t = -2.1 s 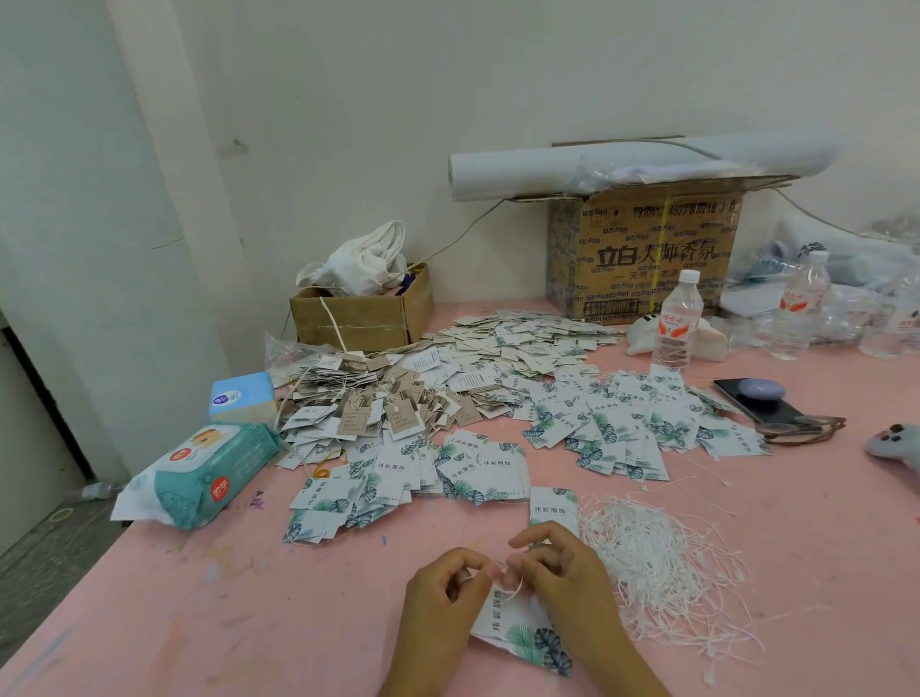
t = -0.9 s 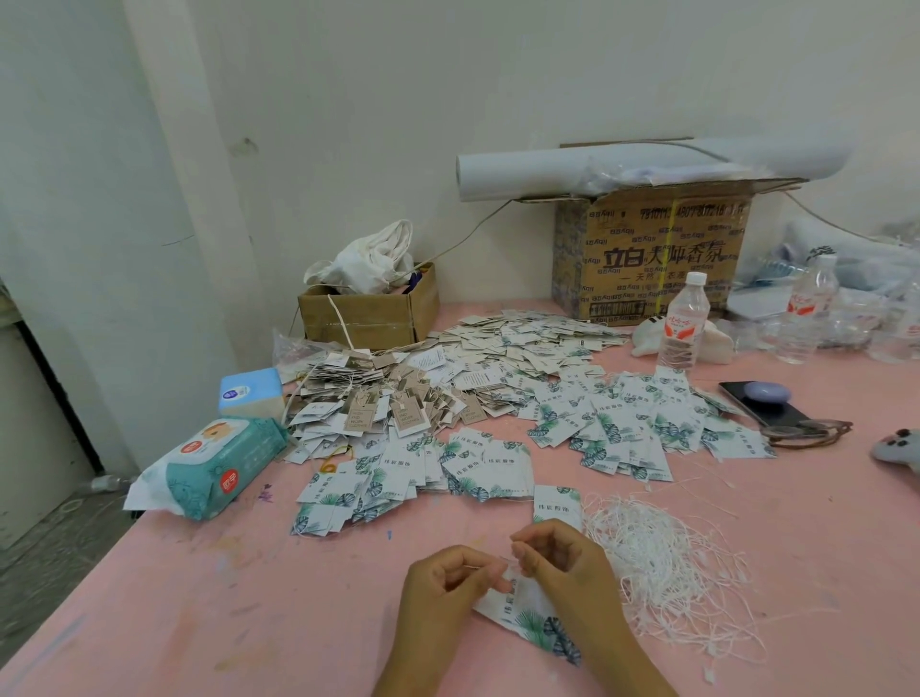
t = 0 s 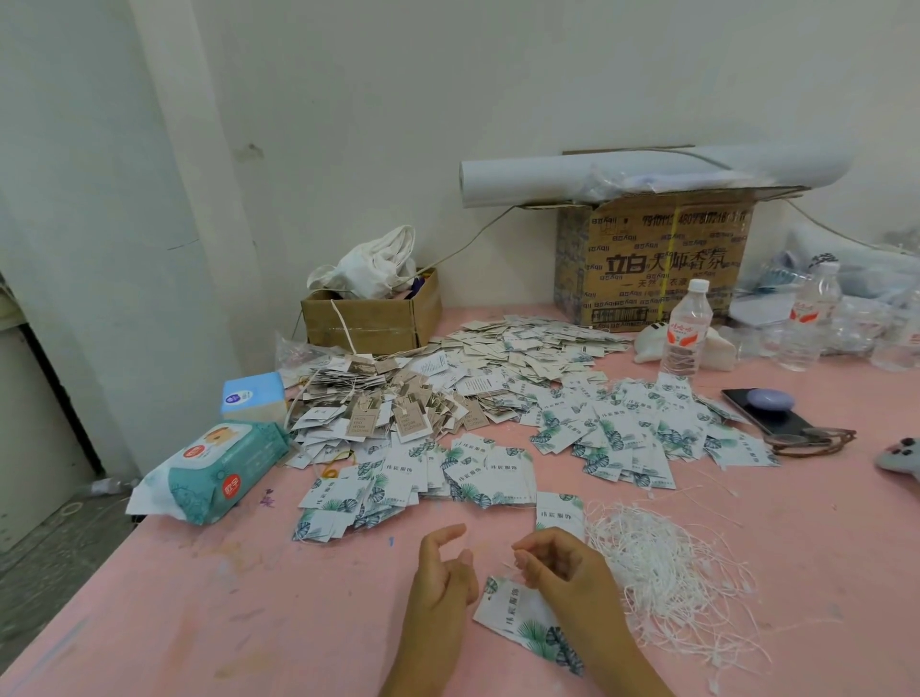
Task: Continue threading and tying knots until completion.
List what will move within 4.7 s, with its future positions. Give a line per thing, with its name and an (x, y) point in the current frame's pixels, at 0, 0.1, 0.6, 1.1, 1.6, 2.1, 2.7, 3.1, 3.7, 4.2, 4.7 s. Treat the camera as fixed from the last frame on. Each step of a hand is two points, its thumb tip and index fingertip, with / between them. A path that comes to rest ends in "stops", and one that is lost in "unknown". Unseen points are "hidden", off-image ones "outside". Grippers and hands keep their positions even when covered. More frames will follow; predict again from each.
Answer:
thin white string: (496, 555) (486, 557) (506, 568) stops
left hand: (462, 555)/(468, 533) (471, 555)/(473, 558) (500, 564)/(513, 574) (514, 581)/(511, 562) (510, 572)/(516, 567) (512, 573)/(518, 565) (508, 572)/(515, 567) (507, 569)/(513, 570) (512, 569)/(521, 571) (507, 566)/(509, 566) (508, 566)/(508, 569)

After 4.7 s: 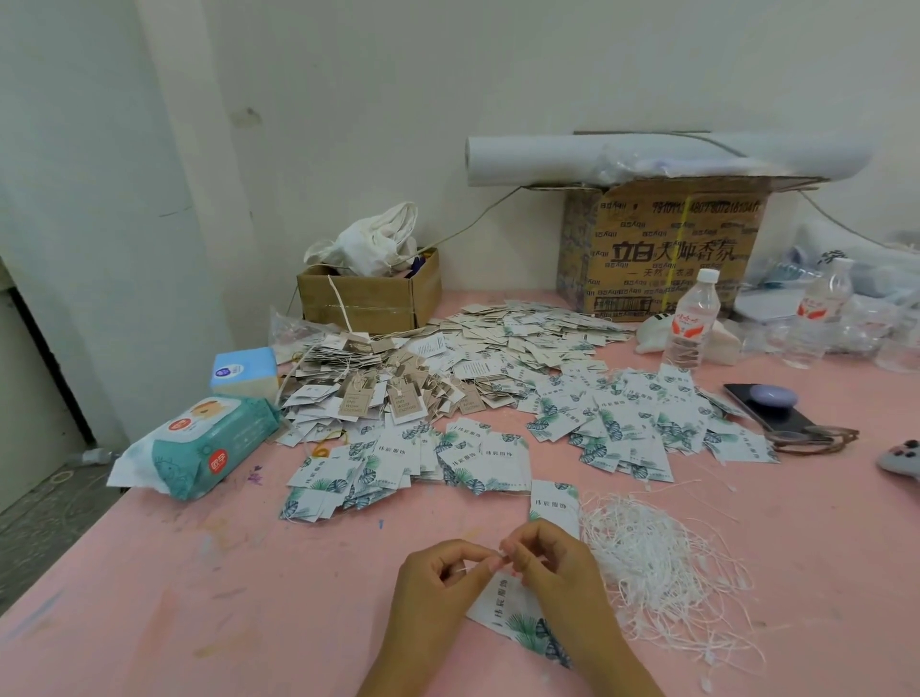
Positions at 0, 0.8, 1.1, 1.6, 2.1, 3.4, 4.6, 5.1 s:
thin white string: (502, 558) (500, 558) (496, 557) (497, 556) (498, 557) (495, 553) (488, 569) (483, 561)
left hand: (501, 554)/(501, 557) (500, 556)/(507, 566) (499, 556)/(510, 569) (500, 556)/(511, 570) (499, 556)/(510, 570) (496, 558)/(504, 581) (500, 569)/(504, 592) (478, 552)/(488, 575)
right hand: (498, 544)/(502, 556) (497, 543)/(501, 558) (494, 548)/(498, 562) (496, 548)/(500, 560) (498, 548)/(500, 559) (497, 552)/(485, 549) (498, 550)/(485, 557) (487, 563)/(485, 564)

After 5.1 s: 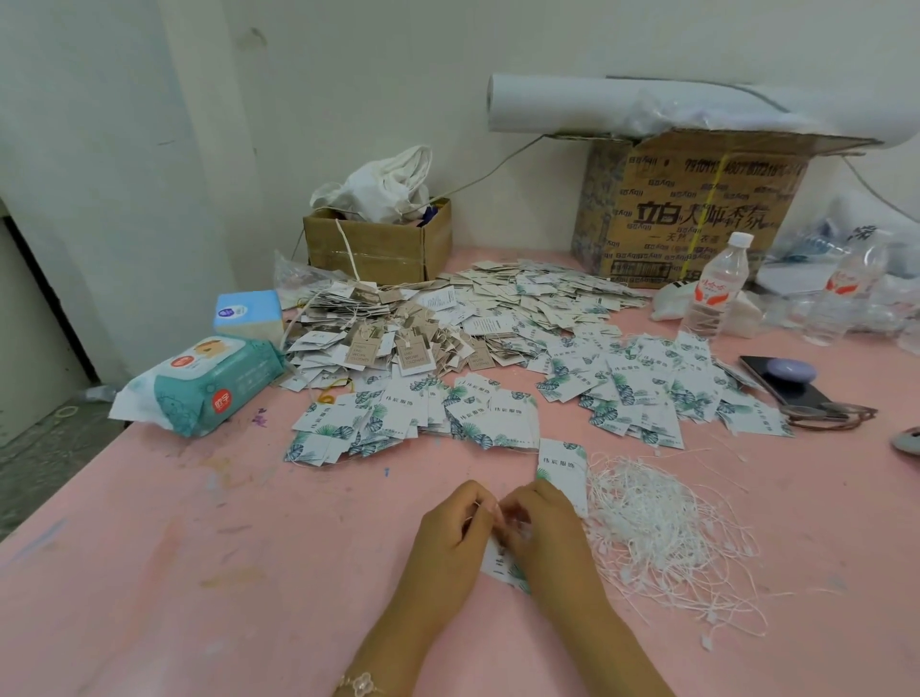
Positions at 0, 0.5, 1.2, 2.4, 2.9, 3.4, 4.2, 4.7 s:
left hand: (486, 505)/(495, 527) (472, 494)/(488, 505) (492, 501)/(498, 514) (491, 504)/(500, 498) (492, 506)/(503, 501) (494, 507)/(503, 503) (497, 508)/(506, 506) (507, 515)/(506, 520)
right hand: (493, 516)/(491, 516) (499, 505)/(497, 513) (521, 485)/(519, 452) (500, 495)/(509, 495) (496, 497)/(501, 505) (500, 492)/(509, 507) stops

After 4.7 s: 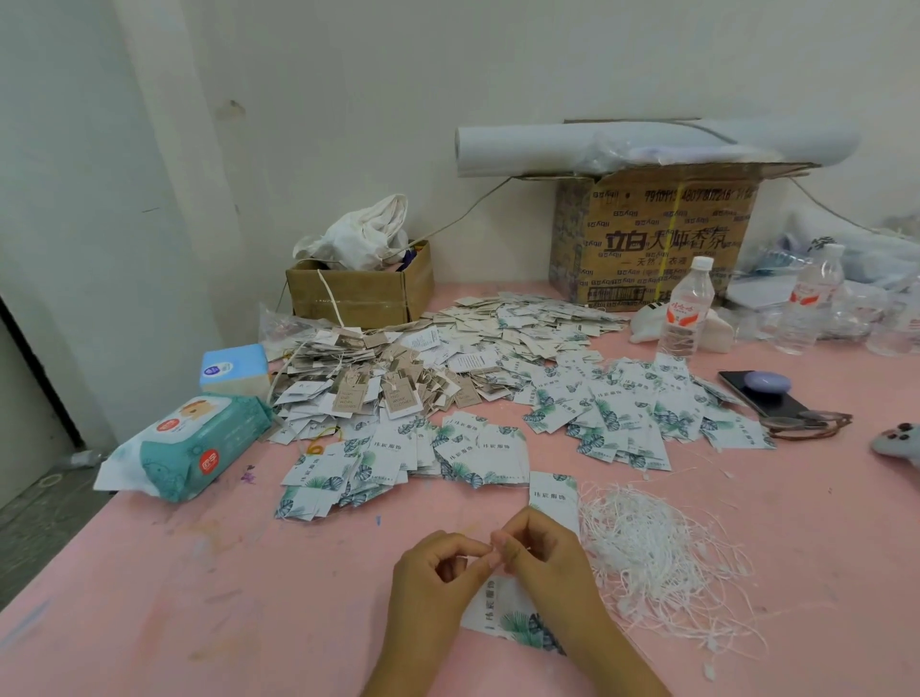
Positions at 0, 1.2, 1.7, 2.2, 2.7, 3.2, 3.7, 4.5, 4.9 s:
white leaf-print paper tag: (510, 609) (511, 615) (510, 615) (511, 614) (494, 605) (471, 598) (506, 536) hidden hidden
thin white string: (489, 558) (491, 557) (489, 557) (489, 558) (465, 548) (413, 535) hidden hidden hidden
left hand: (499, 556)/(498, 561) (491, 544)/(508, 578) (496, 544)/(508, 574) (491, 547)/(498, 587) (452, 521)/(465, 561) (371, 508)/(394, 525) (392, 511)/(415, 495) (419, 531)/(441, 522) (417, 543)/(441, 529)
right hand: (486, 532)/(496, 554) (487, 534)/(493, 556) (485, 535)/(493, 554) (480, 540)/(491, 560) (479, 553)/(463, 522) (461, 584)/(460, 561) (517, 533)/(524, 544) (549, 503)/(551, 450) (555, 538)/(545, 504)

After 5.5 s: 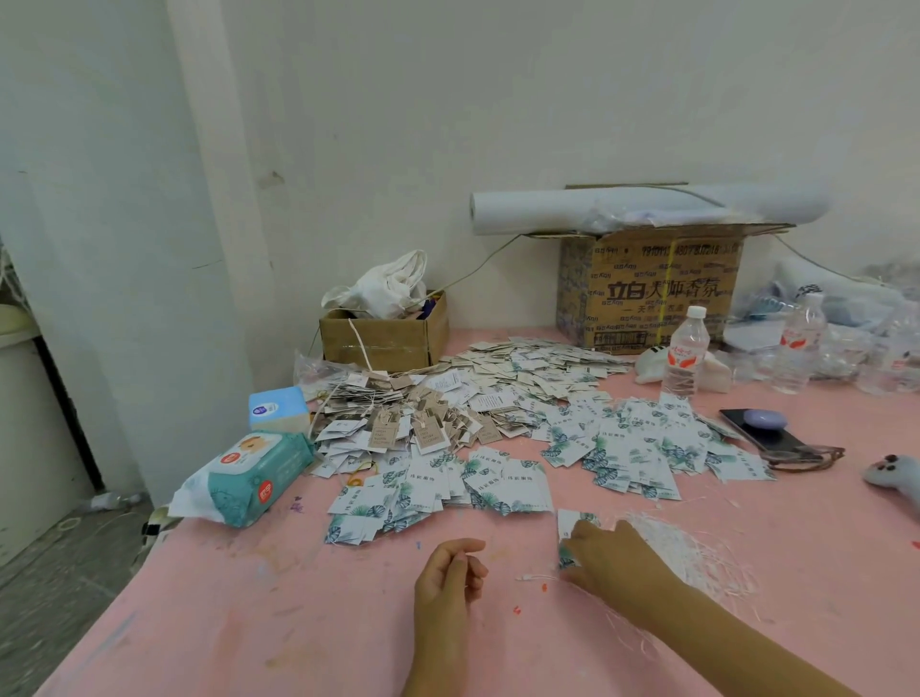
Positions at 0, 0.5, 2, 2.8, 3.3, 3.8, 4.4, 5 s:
white leaf-print paper tag: (578, 539) (581, 545) (465, 547) (464, 562) (487, 572) (488, 582) (480, 585) (489, 586)
left hand: (460, 561)/(485, 554) (462, 564)/(487, 554) (458, 549)/(451, 545) (457, 569)/(444, 521) (478, 576)/(471, 520) (486, 561)/(474, 525) (482, 572)/(484, 537) (495, 572)/(518, 553)
right hand: (566, 560)/(566, 551) (613, 604)/(608, 586) (526, 499)/(493, 452) (529, 490)/(511, 464) (497, 598)/(487, 574) (589, 565)/(564, 510) (625, 542)/(616, 534) (605, 545)/(604, 544)

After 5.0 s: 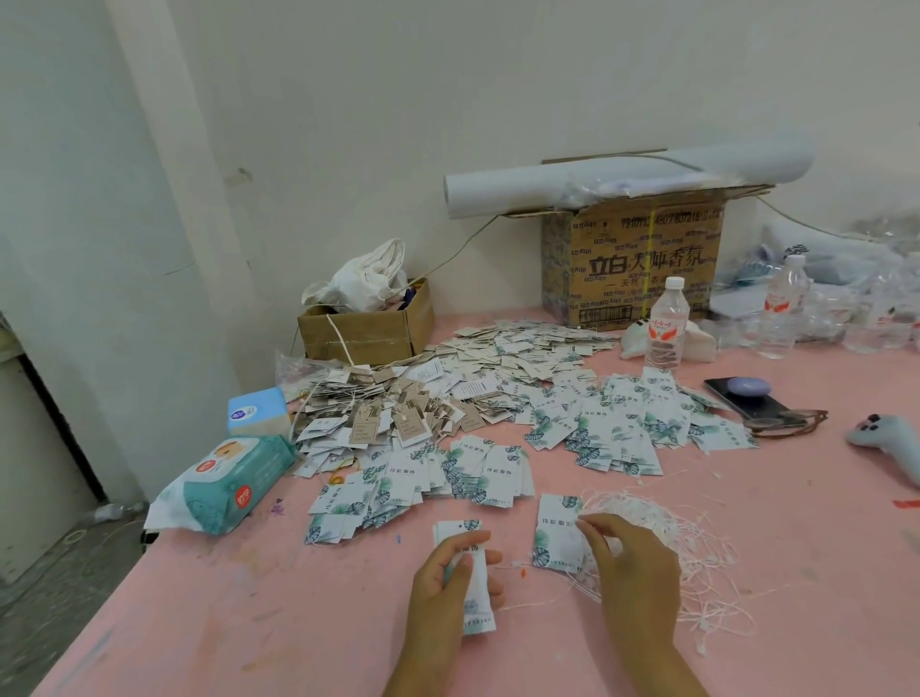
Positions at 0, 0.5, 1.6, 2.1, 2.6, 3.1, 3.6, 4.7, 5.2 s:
white leaf-print paper tag: (464, 576) (464, 576) (479, 586) (467, 579) (455, 572) (455, 574) (422, 570) (468, 580) (449, 572)
thin white string: hidden hidden (488, 563) (471, 572) (502, 544) (494, 554) hidden (507, 558) (502, 542)
left hand: (471, 562)/(493, 542) (470, 563)/(491, 544) (498, 581)/(522, 571) unknown
right hand: (580, 527)/(579, 526) (616, 568)/(575, 507) (512, 595)/(453, 548) (500, 625)/(445, 570) (527, 564)/(501, 505) (506, 567)/(490, 530) (549, 573)/(534, 533) (506, 561)/(502, 561) (537, 541)/(526, 548)

